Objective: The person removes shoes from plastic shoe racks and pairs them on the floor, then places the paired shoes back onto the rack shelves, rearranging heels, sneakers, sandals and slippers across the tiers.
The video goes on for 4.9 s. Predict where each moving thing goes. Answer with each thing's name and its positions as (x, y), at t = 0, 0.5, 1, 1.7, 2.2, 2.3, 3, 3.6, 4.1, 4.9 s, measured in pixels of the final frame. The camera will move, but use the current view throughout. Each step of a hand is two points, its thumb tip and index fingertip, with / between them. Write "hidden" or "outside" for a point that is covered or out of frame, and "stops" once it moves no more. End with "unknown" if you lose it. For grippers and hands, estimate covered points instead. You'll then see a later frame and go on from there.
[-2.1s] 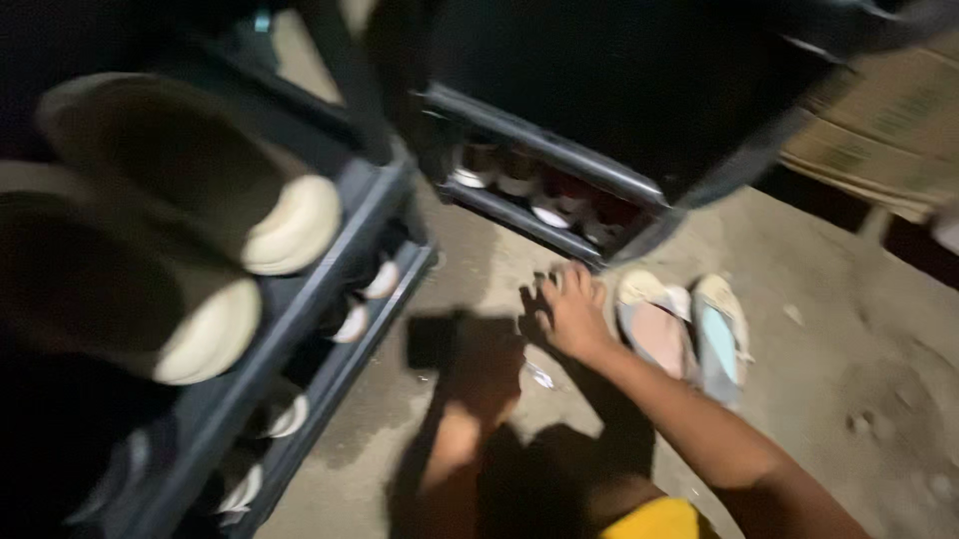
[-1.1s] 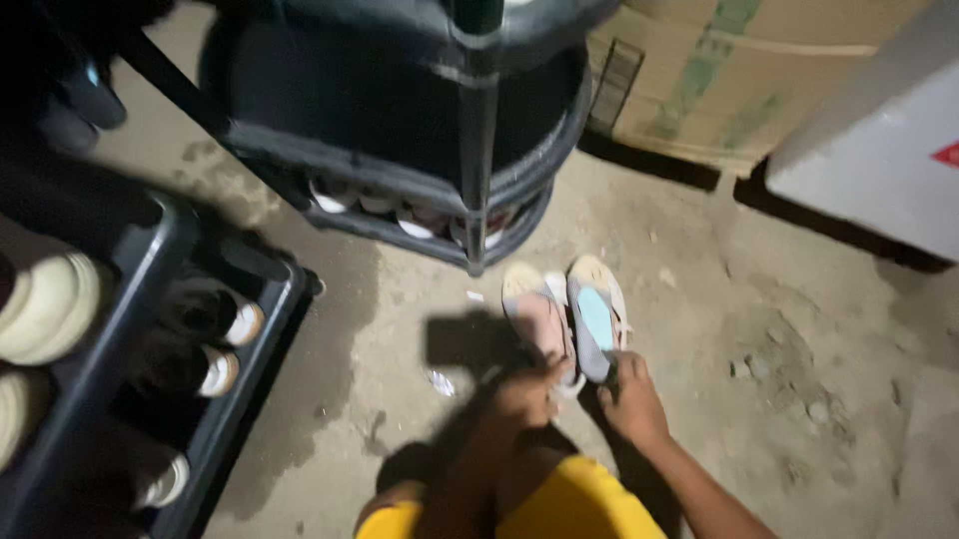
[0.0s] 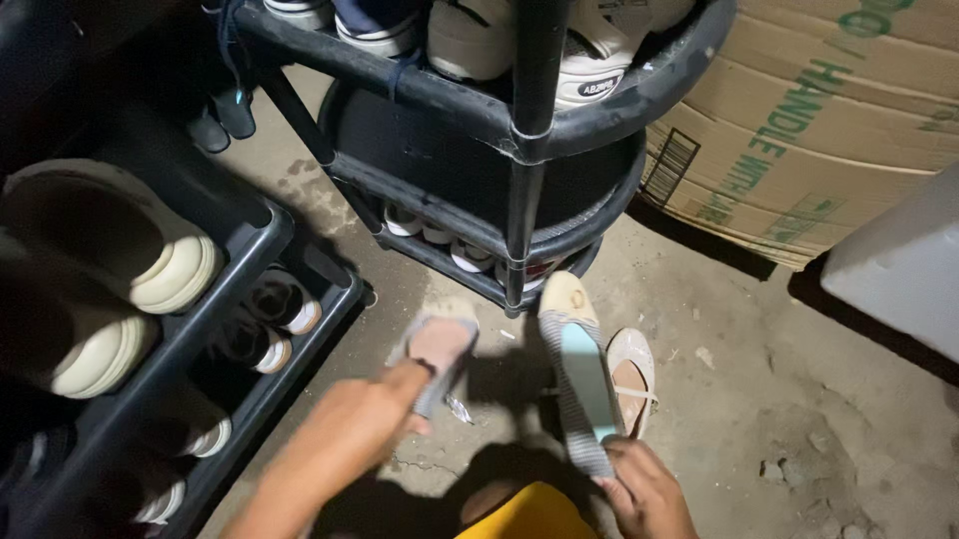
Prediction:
striped ballet flat with pink insole: (437, 346) (432, 219) (487, 163) (502, 154) (484, 145) (475, 143) stops
striped ballet flat with blue insole: (581, 374) (598, 343) (582, 233) (540, 183) (529, 162) stops
white strap flat, left shoe: (583, 382) (583, 382) (583, 382) (583, 382) (583, 382) (583, 382) (583, 382) (547, 365) (358, 325) (328, 135)
white strap flat, right shoe: (632, 380) (632, 380) (632, 380) (632, 380) (632, 380) (632, 380) (632, 380) (573, 397) (406, 354) (350, 148)
left hand: (429, 430)/(418, 385) (428, 290)/(406, 270) (463, 195)/(467, 190) (468, 197)/(471, 197) (478, 194)/(468, 172) (466, 209)/(452, 174) (541, 373)/(536, 368) (557, 425)/(552, 387) (385, 404)/(382, 383) (341, 182)/(334, 156)
right hand: (598, 477)/(603, 454) (615, 465)/(616, 453) (577, 308)/(594, 286) (555, 224)/(553, 220) (565, 213)/(574, 194) (589, 229)/(600, 211) (603, 453)/(606, 422) (577, 407)/(584, 389) (437, 426)/(426, 384) (366, 207)/(358, 194)

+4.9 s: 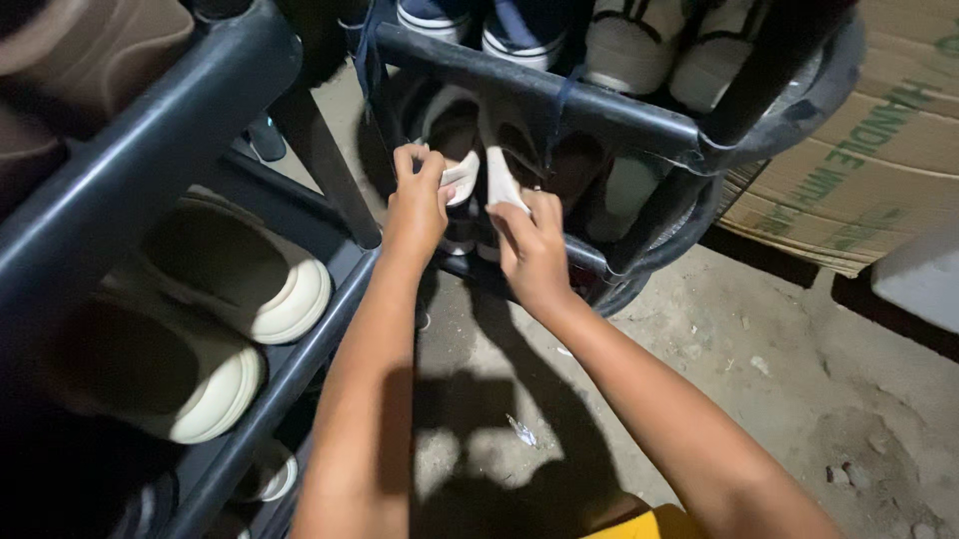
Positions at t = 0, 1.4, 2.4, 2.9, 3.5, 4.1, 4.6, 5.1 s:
white strap flat, left shoe: (450, 147) (456, 107) (452, 106) (452, 106) (452, 106) hidden hidden hidden
white strap flat, right shoe: (509, 162) (509, 123) (504, 121) (504, 121) (504, 121) hidden hidden hidden
left hand: (448, 193)/(446, 167) (453, 157)/(445, 131) (489, 280)/(446, 256) (480, 307)/(457, 272) (513, 342)/(515, 334) unknown
right hand: (492, 220)/(491, 207) (492, 167)/(500, 173) (476, 295)/(488, 271) (510, 311)/(520, 271) (520, 362)/(523, 320) (413, 503)/(446, 141) unknown

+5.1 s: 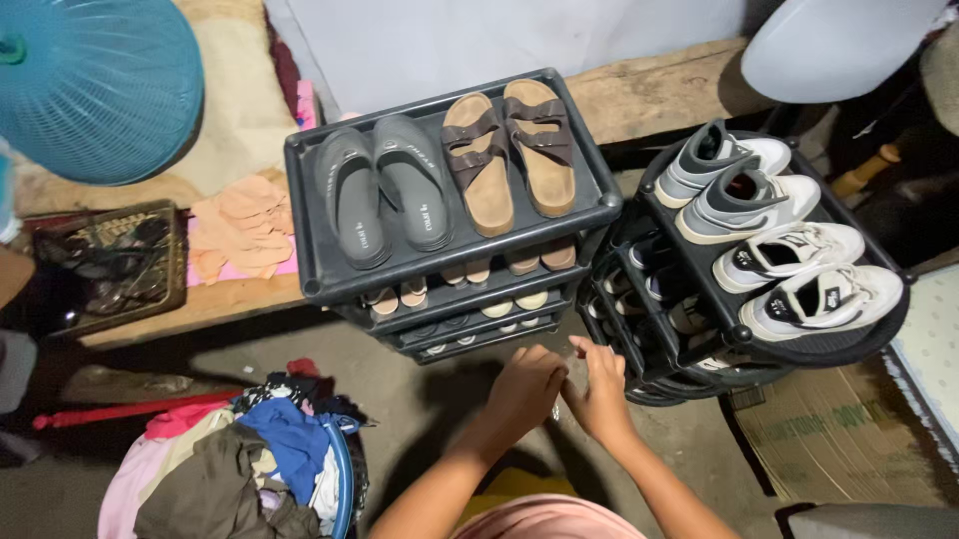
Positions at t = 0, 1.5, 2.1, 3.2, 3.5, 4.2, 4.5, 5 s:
pair of gray and white high-top sneakers: (734, 186) (734, 186) (734, 186) (696, 208) (691, 208) (662, 249) (608, 340) (439, 469)
pair of white and black Nike sneakers: (805, 280) (805, 280) (805, 280) (770, 300) (766, 297) (809, 324) (826, 405) (624, 436)
left hand: (560, 371)/(561, 372) (493, 363)/(489, 365) (555, 317)/(551, 317) (678, 226)/(686, 199) (685, 223)/(697, 196) (701, 234)/(705, 216) (617, 349)/(627, 314) (464, 494)/(455, 471)
right hand: (566, 384)/(574, 339) (702, 341)/(727, 311) (724, 308)/(750, 288) (703, 278)/(732, 269) (712, 280)/(731, 277) (840, 312)/(853, 307) (876, 408)/(859, 383) (665, 464)/(655, 449)

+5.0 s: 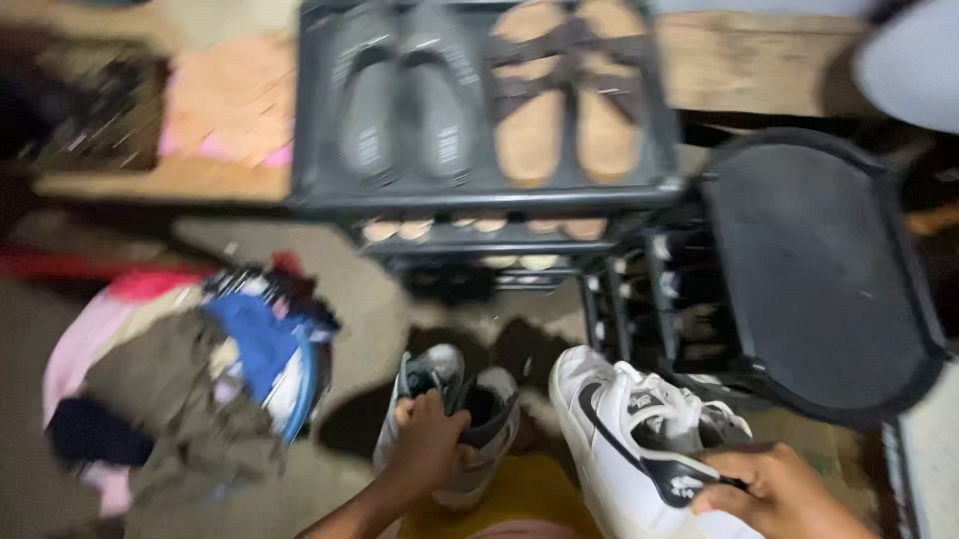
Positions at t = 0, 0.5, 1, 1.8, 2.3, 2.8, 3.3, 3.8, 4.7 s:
pair of gray and white high-top sneakers: (450, 422) (376, 478) (353, 438) (375, 394) (361, 376) stops
pair of white and black Nike sneakers: (652, 449) (521, 441) (449, 419) (428, 372) (415, 361) stops
left hand: (471, 457)/(466, 430) (413, 502)/(404, 477) (377, 457)/(377, 444) (393, 428)/(389, 425) (385, 438)/(381, 440) (375, 417)/(375, 422) (389, 349)/(386, 337) (373, 333)/(371, 313) (382, 116)/(357, 94)
right hand: (701, 503)/(691, 480) (558, 480)/(548, 451) (482, 453)/(479, 449) (456, 404)/(453, 399) (444, 417)/(447, 412) (439, 412)/(442, 404) (448, 383)/(446, 371) (489, 383)/(500, 369) (531, 143)/(551, 117)

